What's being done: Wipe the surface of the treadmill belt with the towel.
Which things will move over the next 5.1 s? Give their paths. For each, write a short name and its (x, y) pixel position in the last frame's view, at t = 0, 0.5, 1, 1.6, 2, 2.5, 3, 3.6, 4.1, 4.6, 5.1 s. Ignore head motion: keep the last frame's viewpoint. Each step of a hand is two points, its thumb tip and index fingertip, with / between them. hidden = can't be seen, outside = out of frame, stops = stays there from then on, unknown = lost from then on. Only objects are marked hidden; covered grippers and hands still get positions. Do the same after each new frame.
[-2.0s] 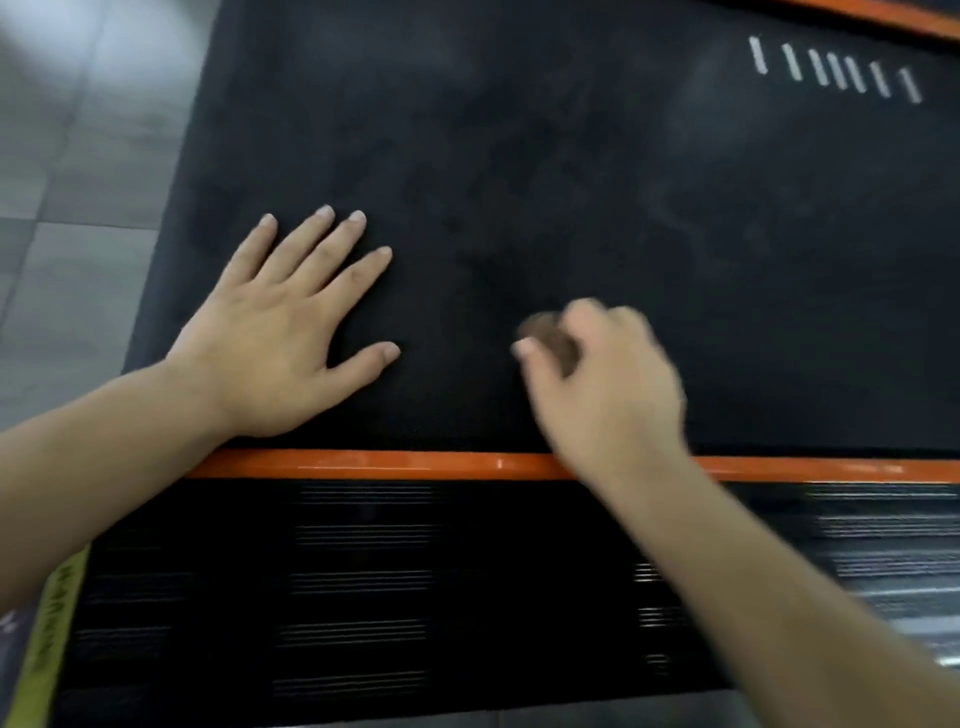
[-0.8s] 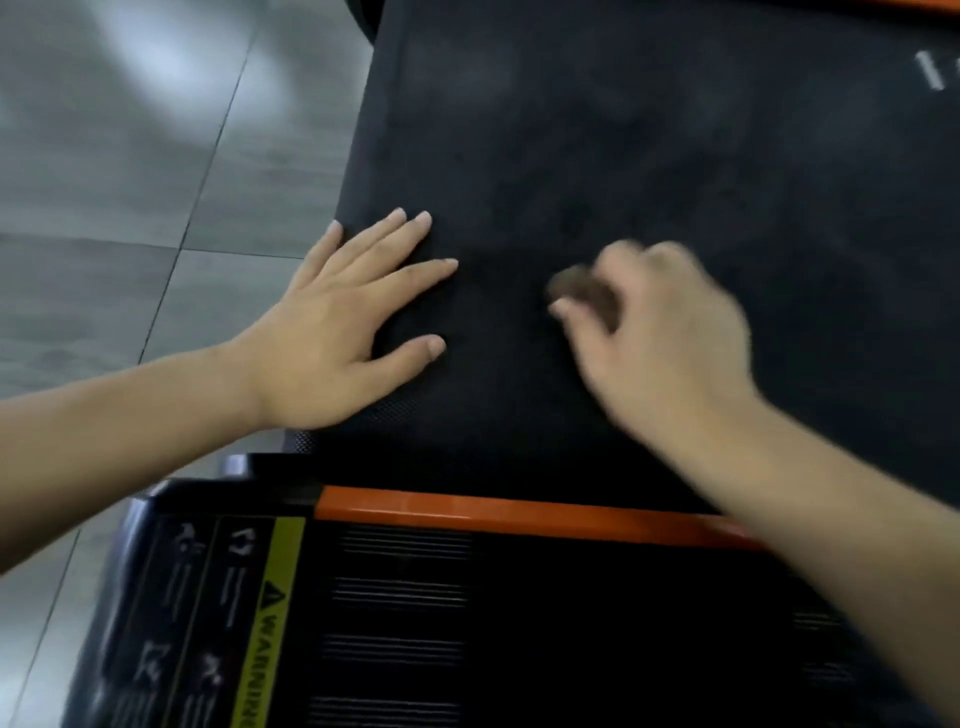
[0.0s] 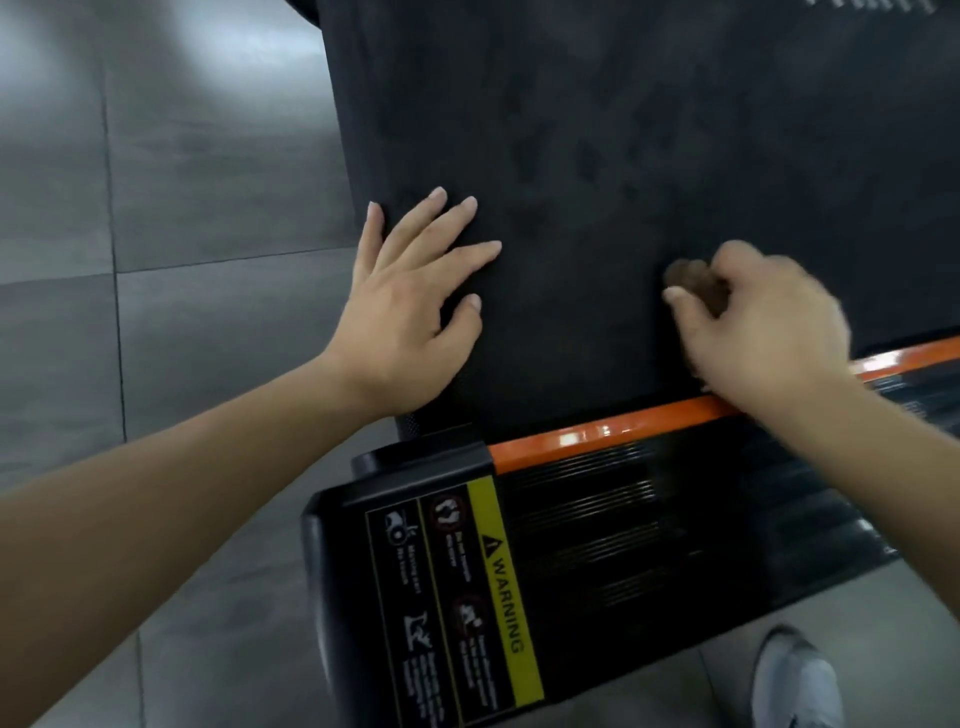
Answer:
brown towel: (699, 288) (494, 297) (467, 287) (331, 284) outside hidden outside outside outside outside outside
left hand: (469, 293)/(494, 245) (415, 286)/(391, 222) (405, 289)/(385, 227) (3, 210)/(0, 212) unknown
right hand: (669, 286)/(714, 293) (460, 307)/(515, 308) (432, 304)/(468, 293) (277, 306)/(303, 277) outside unknown

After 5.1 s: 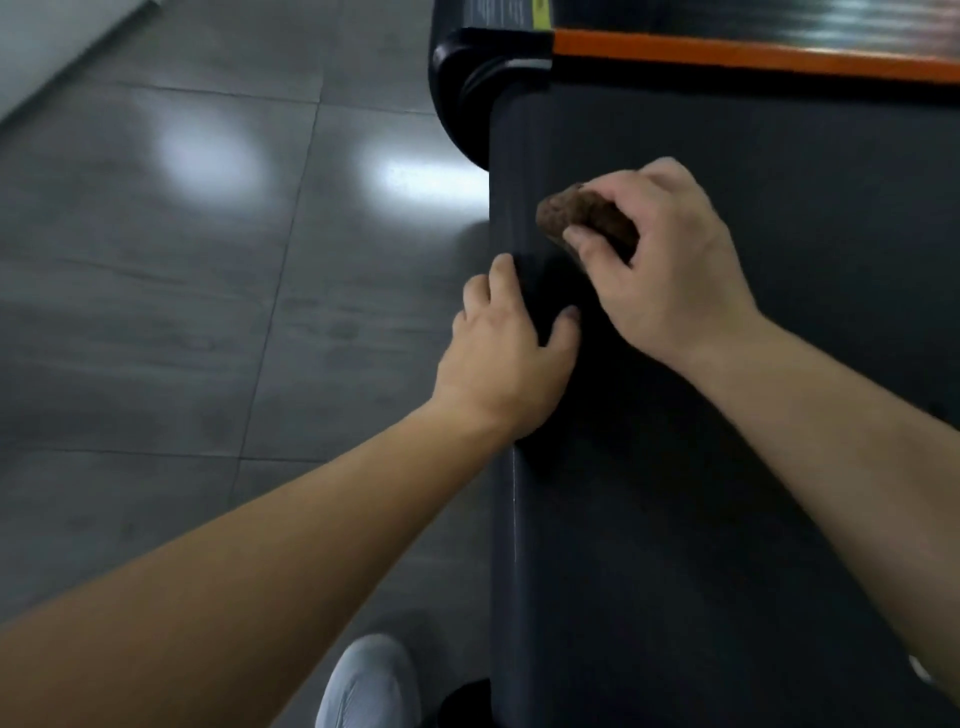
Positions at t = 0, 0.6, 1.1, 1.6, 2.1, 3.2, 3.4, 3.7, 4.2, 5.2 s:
brown towel: (590, 219) (557, 155) (529, 104) (509, 107) (556, 167) (611, 152) (579, 298) (519, 131) (489, 125) (543, 370)
left hand: (570, 311)/(512, 254) (573, 309)/(500, 243) (571, 307)/(500, 242) (562, 304)/(498, 243) (562, 304)/(497, 244) (564, 303)/(502, 246) (555, 317)/(496, 252) (553, 353)/(490, 289) (559, 388)/(488, 320) (529, 435)/(512, 380)
right hand: (577, 227)/(583, 198) (533, 174)/(527, 145) (507, 111)/(509, 99) (488, 118)/(477, 94) (546, 188)/(542, 164) (593, 157)/(621, 148) (581, 318)/(583, 299) (507, 148)/(516, 129) (478, 129)/(489, 104) (511, 399)/(530, 366)

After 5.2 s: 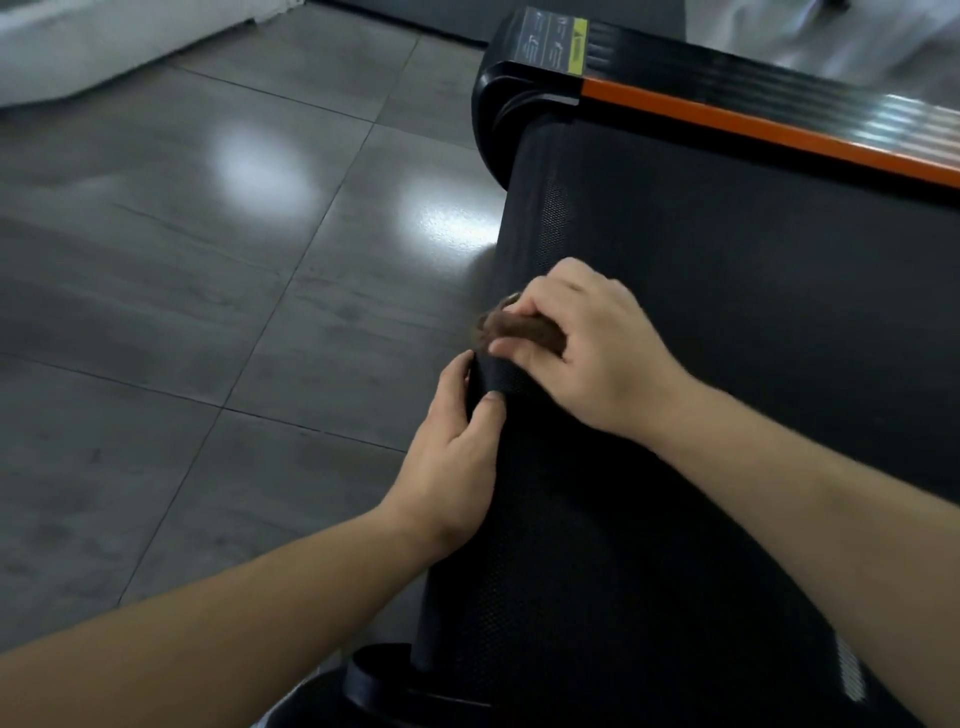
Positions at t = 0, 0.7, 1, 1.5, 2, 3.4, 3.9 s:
brown towel: (521, 330) (591, 322) (633, 284) (578, 409) (557, 530) (622, 429) (606, 162)
left hand: (498, 390)/(493, 348) (500, 383)/(479, 341) (491, 385)/(481, 344) (504, 386)/(477, 343) (482, 416)/(477, 380) (564, 300)/(548, 248) (599, 314)/(579, 240)
right hand: (486, 346)/(511, 330) (564, 316)/(605, 325) (614, 275)/(646, 287) (566, 425)/(589, 416) (540, 563)/(551, 529) (618, 451)/(622, 424) (593, 168)/(603, 161)

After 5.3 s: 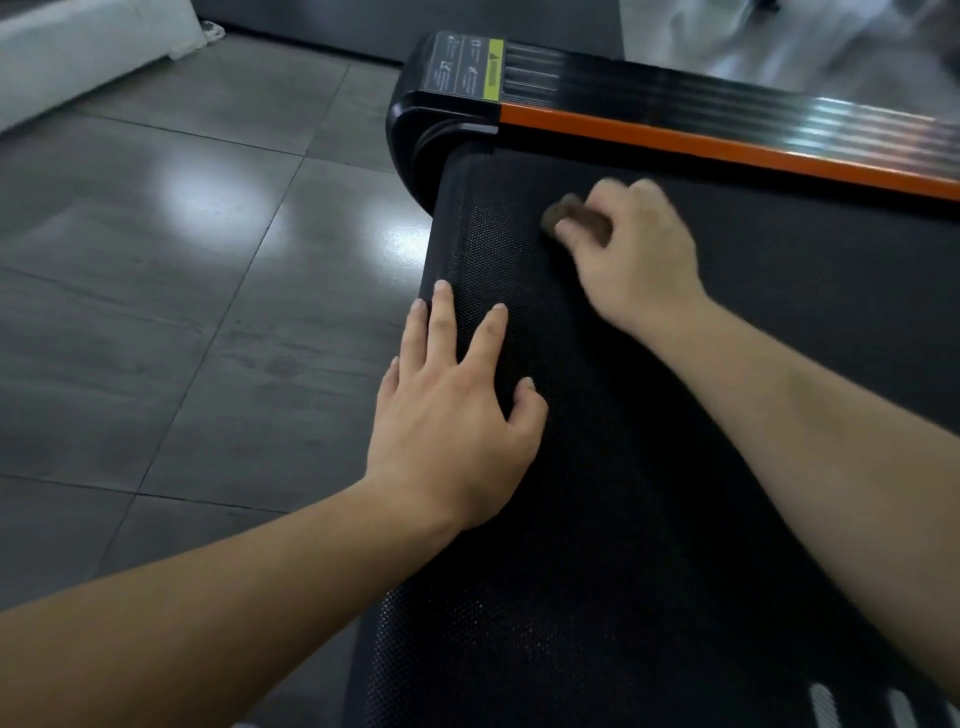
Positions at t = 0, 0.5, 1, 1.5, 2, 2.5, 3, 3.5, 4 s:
brown towel: (579, 221) (615, 235) (680, 236) (632, 291) (608, 411) (648, 504) (731, 464) (766, 415) (682, 412)
left hand: (529, 375)/(498, 292) (530, 375)/(500, 292) (532, 373)/(499, 293) (531, 375)/(499, 294) (526, 370)/(497, 295) (529, 368)/(501, 297) (545, 385)/(536, 314) (574, 400)/(561, 327) (575, 399)/(559, 327)
right hand: (560, 225)/(581, 228) (601, 244)/(623, 243) (661, 234)/(685, 235) (616, 296)/(642, 288) (598, 432)/(620, 421) (649, 513)/(668, 503) (713, 474)/(740, 466) (748, 424)/(781, 421) (670, 421)/(698, 417)

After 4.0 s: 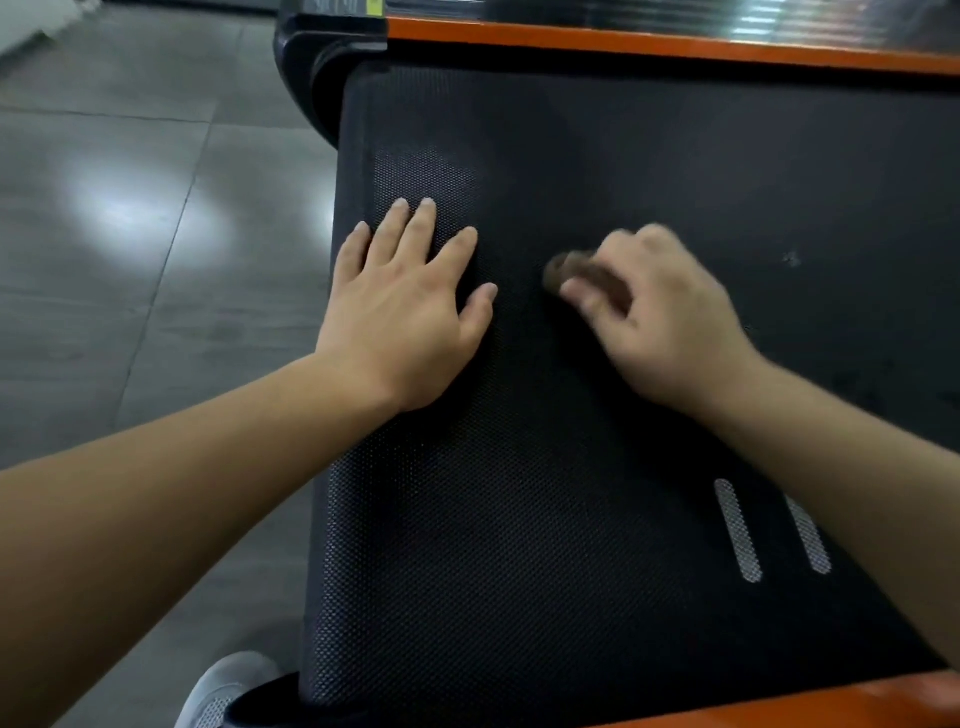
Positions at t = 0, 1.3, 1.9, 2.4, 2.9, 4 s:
brown towel: (585, 276) (564, 108) (680, 75) (621, 128) (687, 212) (720, 493)
left hand: (487, 281)/(467, 221) (539, 242)/(507, 172) (541, 246)/(508, 178) (542, 247)/(507, 180) (541, 249)/(506, 185) (604, 332)/(585, 263)
right hand: (572, 282)/(603, 282) (552, 116)/(569, 108) (664, 80)/(691, 76) (595, 136)/(628, 138) (677, 224)/(707, 224) (697, 522)/(741, 493)

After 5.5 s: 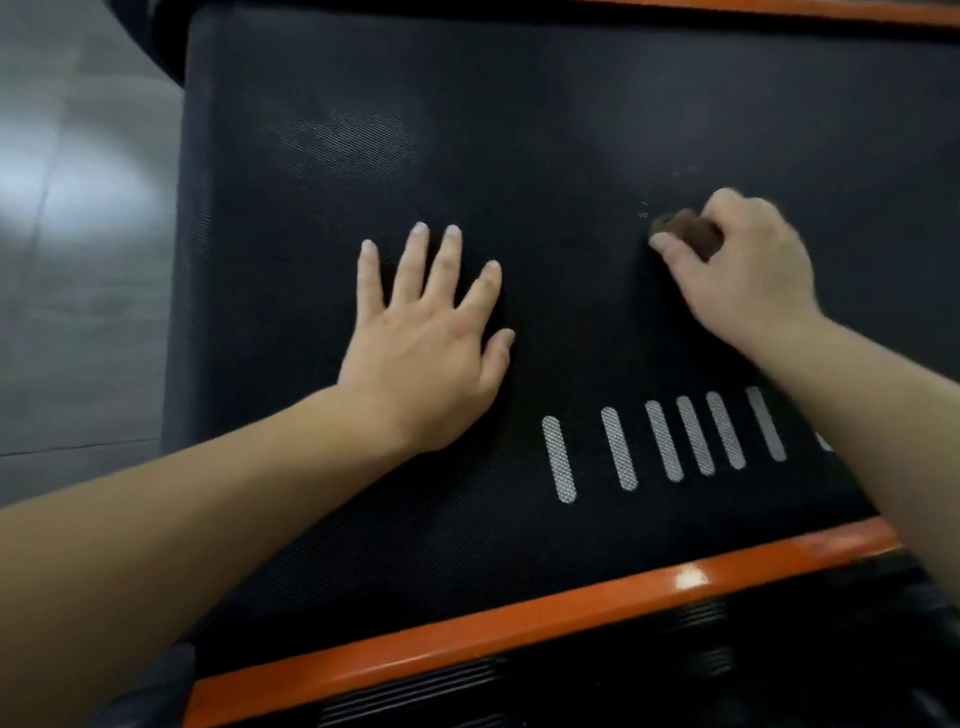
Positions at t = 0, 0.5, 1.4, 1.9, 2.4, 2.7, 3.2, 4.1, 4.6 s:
brown towel: (689, 233) (652, 157) (643, 175) (727, 214) (674, 152) (575, 33) (649, 64) (702, 68) (753, 136)
left hand: (508, 327)/(489, 258) (548, 276)/(531, 235) (614, 275)/(560, 215) (741, 237)/(715, 182) (681, 161)/(646, 143) (587, 47)/(545, 31) (654, 78)/(625, 59) (705, 80)/(678, 65) (755, 141)/(733, 129)
right hand: (653, 240)/(697, 241) (618, 175)/(658, 166) (635, 193)/(630, 175) (769, 235)/(726, 196) (751, 222)/(715, 168) (746, 223)/(717, 170) (746, 227)/(717, 172) (758, 206)/(750, 167) (773, 210)/(742, 178)

